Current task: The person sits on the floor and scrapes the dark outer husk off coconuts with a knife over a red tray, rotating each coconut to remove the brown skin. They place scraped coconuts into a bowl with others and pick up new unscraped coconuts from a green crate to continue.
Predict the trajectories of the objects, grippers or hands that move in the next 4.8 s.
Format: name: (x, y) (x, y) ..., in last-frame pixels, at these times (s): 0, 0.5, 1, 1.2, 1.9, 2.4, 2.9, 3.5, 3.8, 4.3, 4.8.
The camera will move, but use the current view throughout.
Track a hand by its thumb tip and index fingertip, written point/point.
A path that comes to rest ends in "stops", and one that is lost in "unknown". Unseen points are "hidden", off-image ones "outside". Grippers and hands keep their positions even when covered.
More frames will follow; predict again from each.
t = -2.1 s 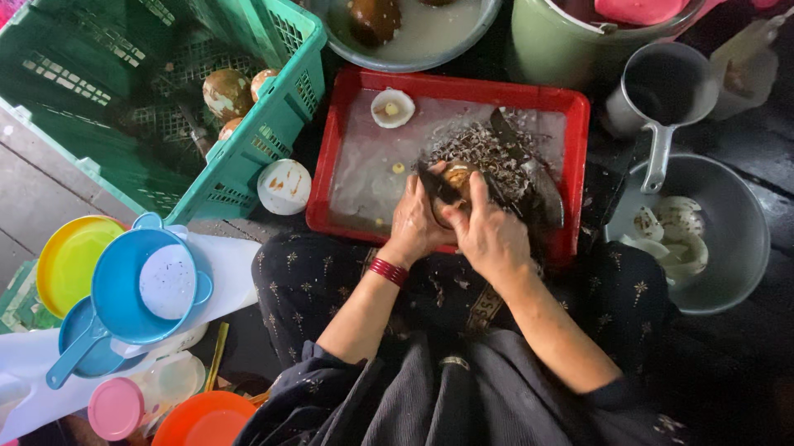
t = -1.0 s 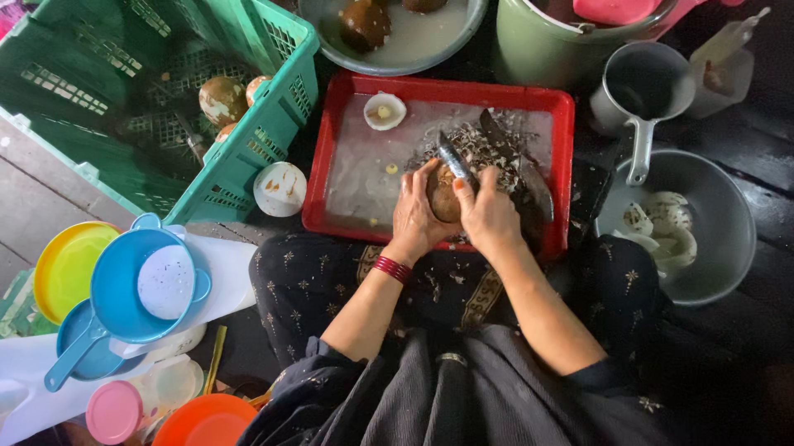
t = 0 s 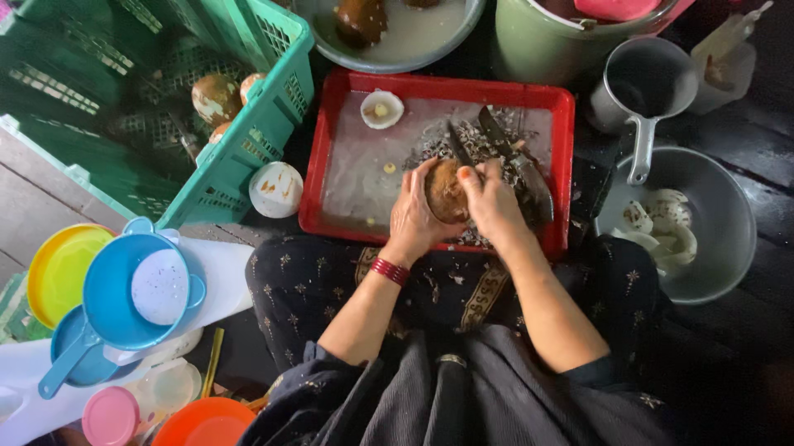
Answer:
brown coconut: (448, 191) (449, 183) (450, 173) (445, 180) (455, 187) (454, 180) (452, 177) (454, 187) (452, 185) (456, 195) (458, 187)
dark-bladed knife: (460, 149) (433, 193) (444, 173) (465, 157) (436, 201) (440, 188) (440, 179) (437, 195) (435, 204) (464, 151) (443, 200)
left hand: (462, 229)/(432, 160) (456, 205)/(438, 163) (452, 193)/(424, 156) (467, 201)/(420, 157) (464, 216)/(440, 156) (462, 200)/(433, 154) (454, 193)/(433, 154) (469, 223)/(435, 157) (459, 215)/(439, 155) (468, 233)/(447, 160) (466, 210)/(441, 160)
right hand: (464, 167)/(480, 165) (438, 211)/(483, 163) (445, 192)/(479, 156) (466, 179)/(488, 151) (445, 220)/(485, 165) (443, 206)/(481, 161) (446, 198)/(481, 157) (474, 193)/(485, 155) (444, 221)/(478, 161) (467, 172)/(485, 149) (448, 220)/(491, 166)

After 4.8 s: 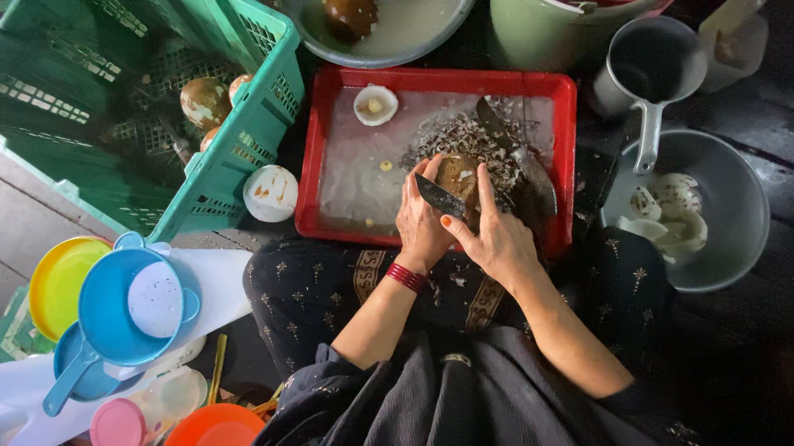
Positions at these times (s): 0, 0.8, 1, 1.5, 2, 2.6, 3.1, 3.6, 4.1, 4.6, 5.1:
brown coconut: (457, 183) (445, 172) (445, 174) (440, 185) (440, 182) (443, 172) (447, 180) (448, 175) (453, 169) (442, 172) (441, 174)
dark-bladed knife: (440, 198) (440, 179) (447, 174) (466, 162) (425, 201) (431, 170) (435, 189) (433, 185) (443, 160) (437, 175) (431, 189)
left hand: (466, 207)/(437, 156) (454, 196)/(420, 157) (467, 187)/(422, 150) (455, 227)/(421, 149) (448, 214)/(424, 150) (455, 183)/(411, 146) (465, 209)/(423, 154) (457, 209)/(427, 149) (447, 179)/(424, 146) (459, 198)/(423, 142) (454, 195)/(425, 140)
right hand: (447, 219)/(490, 160) (442, 204)/(470, 154) (463, 181)/(481, 152) (466, 180)/(472, 149) (436, 220)/(468, 158) (439, 186)/(470, 151) (445, 211)/(479, 159) (442, 204)/(479, 156) (448, 182)/(479, 147) (464, 174)/(474, 140) (440, 210)/(472, 150)

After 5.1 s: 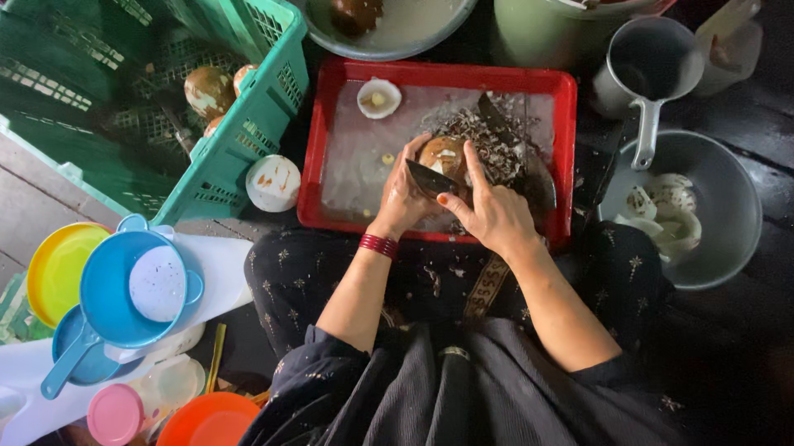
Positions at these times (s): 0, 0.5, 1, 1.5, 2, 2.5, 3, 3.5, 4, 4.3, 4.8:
dark-bladed knife: (433, 181) (430, 160) (440, 175) (434, 173) (445, 142) (446, 171) (444, 173) (442, 174) (440, 176) (462, 142) (469, 124)
left hand: (456, 187)/(428, 132) (459, 188)/(428, 130) (462, 207)/(429, 141) (457, 202)/(427, 141) (466, 179)/(425, 139) (464, 208)/(433, 141) (463, 206)/(433, 145) (461, 209)/(420, 144) (460, 205)/(420, 144) (459, 209)/(425, 149) (460, 212)/(419, 156)
right hand: (442, 201)/(474, 143) (439, 178)/(477, 141) (449, 186)/(480, 143) (444, 192)/(479, 144) (456, 158)/(475, 133) (454, 188)/(484, 145) (470, 138)/(470, 161) (490, 166)/(478, 167) (446, 196)/(483, 151) (463, 157)/(479, 160) (483, 164)/(475, 190)

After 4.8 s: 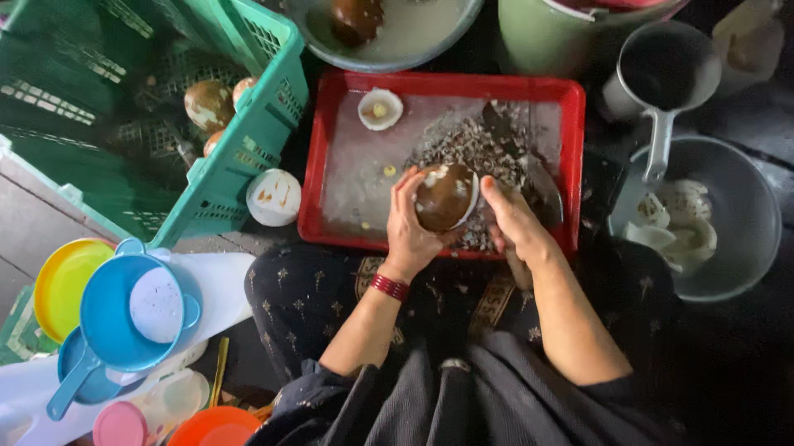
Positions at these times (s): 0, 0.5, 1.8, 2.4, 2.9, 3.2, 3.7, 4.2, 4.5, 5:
dark-bladed knife: (473, 135) (480, 117) (501, 106) stops
small dark peeler: hidden hidden hidden (425, 205) hidden hidden hidden hidden hidden (423, 189)
left hand: (464, 227)/(420, 171) (454, 226)/(417, 171) (462, 228)/(411, 156) (462, 214)/(433, 160) (463, 231)/(431, 170) (461, 233)/(441, 171) (469, 230)/(445, 163) (463, 221)/(440, 163) (460, 227)/(447, 163) (468, 207)/(456, 160)
right hand: (488, 177)/(480, 202) (508, 136)/(497, 104) (507, 184)/(488, 167) (440, 200)/(439, 177) (472, 171)/(468, 172) (458, 175)/(456, 163) (483, 171)/(472, 168) (458, 194)/(460, 175) (466, 169)/(465, 159) (452, 191)/(453, 170)

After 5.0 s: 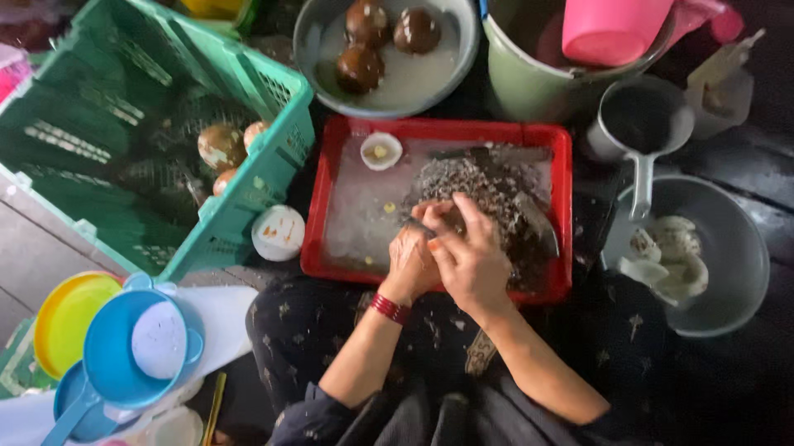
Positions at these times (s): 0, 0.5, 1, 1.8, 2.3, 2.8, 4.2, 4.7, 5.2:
small dark peeler: (422, 229) (429, 225) (435, 221) hidden hidden (428, 219) (444, 198) (436, 212) (428, 226)
left hand: (464, 247)/(452, 203) (463, 255)/(434, 194) (462, 242)/(440, 195) (457, 257)/(454, 205) (458, 262)/(450, 205) (457, 229)/(454, 202) (463, 236)/(444, 206) (455, 260)/(442, 207) (457, 228)/(443, 192)
right hand: (449, 231)/(450, 212) (461, 243)/(460, 238) (461, 228)/(460, 223) (473, 206)/(468, 199) (468, 208)/(463, 208) (448, 226)/(445, 208) (459, 218)/(459, 206) (468, 214)/(471, 198) (451, 230)/(452, 211)

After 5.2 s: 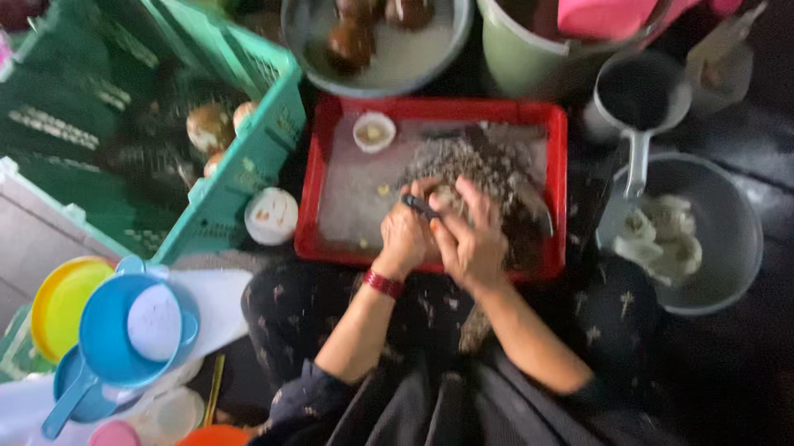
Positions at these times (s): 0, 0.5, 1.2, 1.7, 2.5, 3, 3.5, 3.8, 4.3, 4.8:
small dark peeler: (422, 207) (440, 198) (464, 186) hidden hidden hidden hidden hidden hidden (452, 190)
left hand: (452, 208)/(437, 173) (453, 250)/(451, 187) (461, 232)/(444, 181) (466, 224)/(439, 185) (462, 213)/(435, 169) (457, 224)/(432, 180) (456, 233)/(442, 176) (452, 237)/(446, 179) (465, 240)/(453, 175) (457, 214)/(444, 171)
right hand: (445, 210)/(446, 191) (465, 186)/(460, 175) (461, 199)/(463, 185) (463, 200)/(459, 190) (465, 207)/(466, 197) (459, 202)/(457, 186) (463, 190)/(464, 186) (463, 180)/(457, 185) (481, 181)/(478, 177) (453, 195)/(453, 178)

